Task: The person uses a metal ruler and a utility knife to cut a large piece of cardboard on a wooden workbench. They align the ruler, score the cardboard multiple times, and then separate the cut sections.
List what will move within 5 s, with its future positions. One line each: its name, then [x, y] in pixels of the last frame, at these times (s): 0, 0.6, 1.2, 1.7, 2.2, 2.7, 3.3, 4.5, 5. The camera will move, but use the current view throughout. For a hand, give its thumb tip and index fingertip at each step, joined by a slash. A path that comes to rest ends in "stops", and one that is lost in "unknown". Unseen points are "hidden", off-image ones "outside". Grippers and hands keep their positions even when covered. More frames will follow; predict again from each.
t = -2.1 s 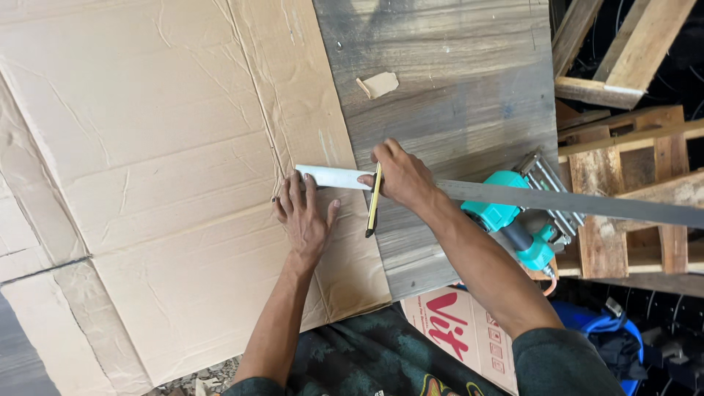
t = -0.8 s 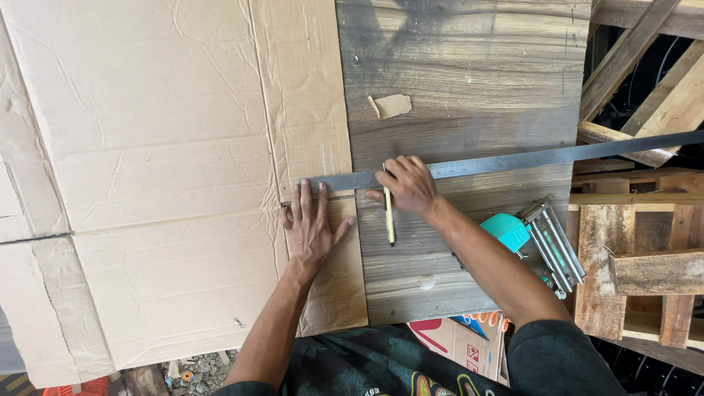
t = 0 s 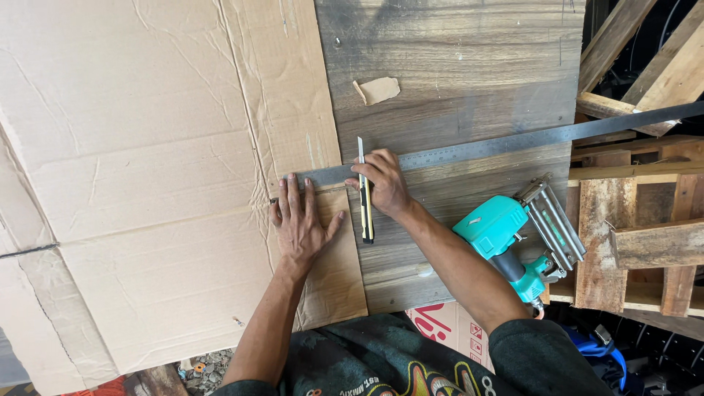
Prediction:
yellow utility knife: [364, 194] [366, 192] [367, 192] [380, 187] [378, 192] [381, 189] [379, 193] stops
right hand: [348, 180]/[352, 170] [347, 180]/[350, 170] [347, 181]/[351, 172] [362, 176]/[373, 162] [360, 177]/[370, 161] [360, 180]/[370, 165] [358, 181]/[367, 172] stops

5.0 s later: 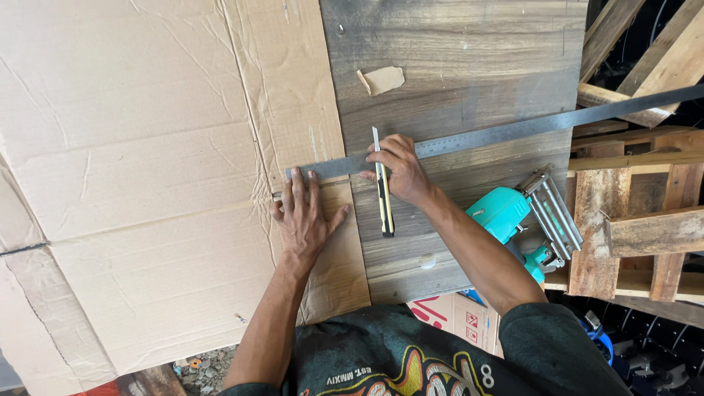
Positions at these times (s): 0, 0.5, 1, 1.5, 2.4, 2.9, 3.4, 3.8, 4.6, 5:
long metal ruler: [498, 134] [492, 135] [482, 137] [471, 139] [469, 139] [468, 139] [469, 140] [476, 140] [474, 173] [456, 198]
yellow utility knife: [383, 186] [359, 148] [307, 107] [278, 106] [262, 108] [263, 108] [263, 106] [365, 128] [322, 198] [276, 184]
left hand: [348, 205]/[313, 174] [343, 205]/[311, 175] [345, 207]/[312, 175] [345, 206]/[312, 175] [345, 206]/[311, 175] [343, 206]/[311, 176] [344, 206]/[311, 176] [342, 205]/[311, 177] [311, 209]/[291, 180] [285, 192]/[252, 159]
right hand: [360, 173]/[368, 162] [309, 154]/[299, 143] [299, 148]/[286, 142] [273, 155]/[271, 147] [273, 155]/[269, 145] [271, 156]/[270, 147] [271, 153]/[269, 145] [327, 127]/[320, 119] [311, 180]/[331, 174] [270, 167]/[285, 164]

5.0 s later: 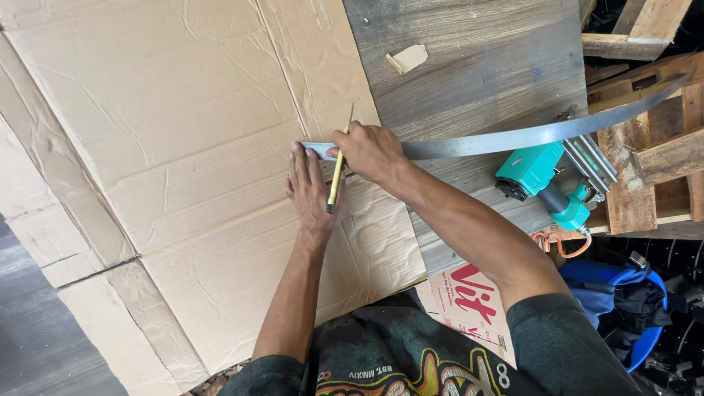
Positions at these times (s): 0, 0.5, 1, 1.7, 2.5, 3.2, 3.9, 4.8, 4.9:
long metal ruler: [506, 141] [504, 148] [307, 137] [373, 239] [363, 235] [362, 242] [359, 247] [334, 180] [329, 172]
yellow utility knife: [339, 165] [305, 152] [315, 168] [347, 180] [354, 190] [354, 193] [350, 198] [340, 208] [334, 208]
left hand: [345, 174]/[311, 150] [333, 162]/[282, 135] [321, 165]/[294, 122] [328, 156]/[299, 98] [331, 164]/[305, 90] [326, 166]/[308, 89] [325, 163]/[307, 84] stops
right hand: [332, 150]/[343, 146] [307, 129]/[315, 133] [311, 148]/[323, 140] [335, 170]/[340, 159] [335, 180]/[347, 168] [332, 184]/[344, 173] [343, 191]/[350, 171] [325, 198]/[337, 190] [324, 195]/[333, 187]

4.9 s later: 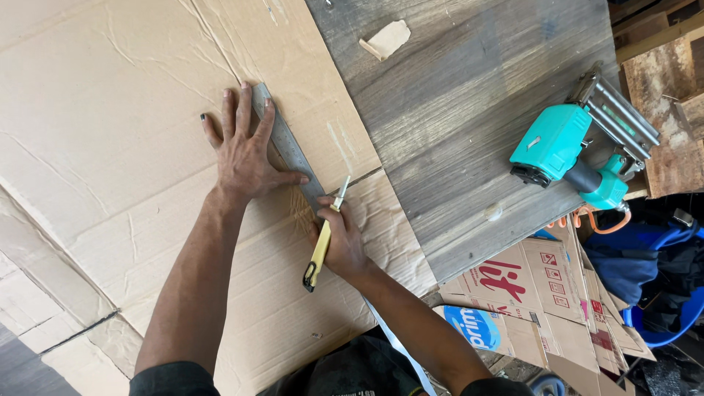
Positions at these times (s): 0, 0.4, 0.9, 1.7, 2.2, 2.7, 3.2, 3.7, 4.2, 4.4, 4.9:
long metal ruler: [313, 195] [361, 286] [314, 192] [314, 193] [325, 217] [323, 218] [323, 216] [355, 278] stops
yellow utility knife: [326, 235] [325, 233] [322, 236] [319, 238] [330, 254] [326, 248] [322, 252] [332, 227] stops
right hand: [312, 222]/[320, 212] [317, 216]/[315, 218] [317, 217]/[315, 216] [315, 216]/[314, 216] [329, 248]/[334, 227] [324, 250]/[333, 224] [323, 250]/[326, 231] [311, 218]/[319, 205] stops

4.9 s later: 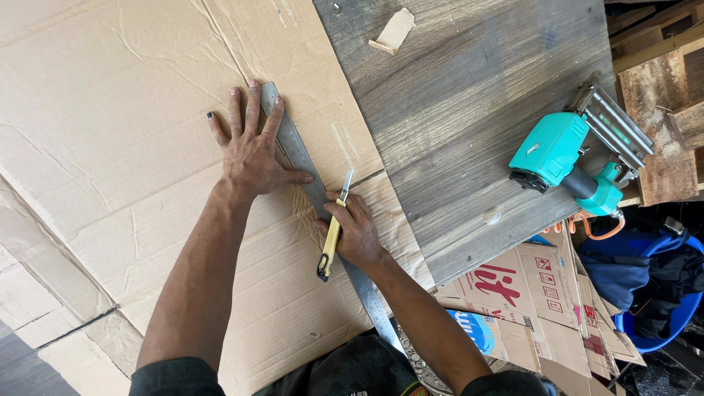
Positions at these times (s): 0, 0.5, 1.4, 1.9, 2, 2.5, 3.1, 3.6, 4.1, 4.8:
long metal ruler: [357, 277] [356, 274] [347, 260] [344, 257] [345, 258] [347, 260] [349, 265] [350, 270] [354, 280] [357, 290]
yellow utility knife: [334, 227] [341, 205] [325, 177] [323, 155] [315, 156] [305, 142] [306, 149] [314, 166] [321, 185] [332, 203]
right hand: [316, 219]/[324, 208] [319, 203]/[325, 169] [320, 175]/[311, 160] [323, 171]/[318, 136] [317, 171]/[308, 141] [318, 179]/[304, 148] [325, 187]/[310, 157] [332, 203]/[317, 171] [341, 222]/[325, 192] [349, 238]/[335, 209]

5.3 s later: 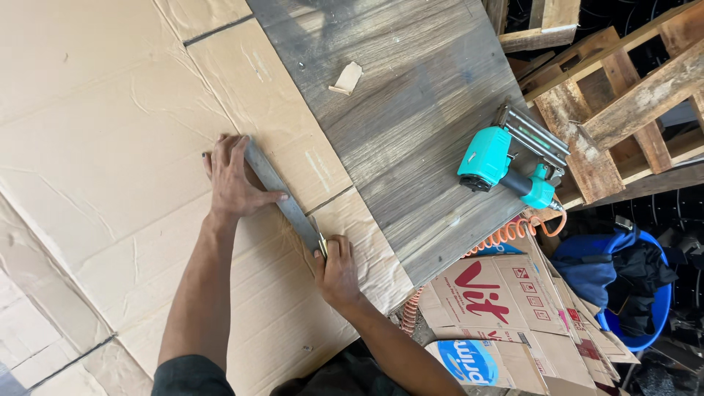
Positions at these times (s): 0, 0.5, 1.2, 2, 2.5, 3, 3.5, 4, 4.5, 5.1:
long metal ruler: [307, 233] [303, 237] [365, 224] [442, 249] [336, 212] [304, 207] [294, 191] [259, 164] [241, 162] [240, 162]
yellow utility knife: [322, 244] [320, 236] [376, 210] [312, 250] [226, 247] [224, 245] [219, 239] [189, 210] [177, 208] [180, 209]
left hand: [289, 199]/[249, 136] [295, 247]/[262, 225] [326, 258]/[278, 240] [276, 271]/[216, 276] [195, 310]/[139, 311] [170, 309]/[120, 307] [151, 290]/[105, 286] [124, 267]/[81, 266] [114, 268]/[73, 275] [114, 267]/[75, 274]
right hand: [318, 251]/[324, 249] [308, 247]/[323, 243] [362, 218]/[377, 216] [314, 278]/[324, 253] [233, 279]/[242, 249] [217, 275]/[232, 244] [211, 257]/[222, 235] [180, 230]/[195, 212] [164, 224]/[181, 208] [165, 223]/[185, 209]

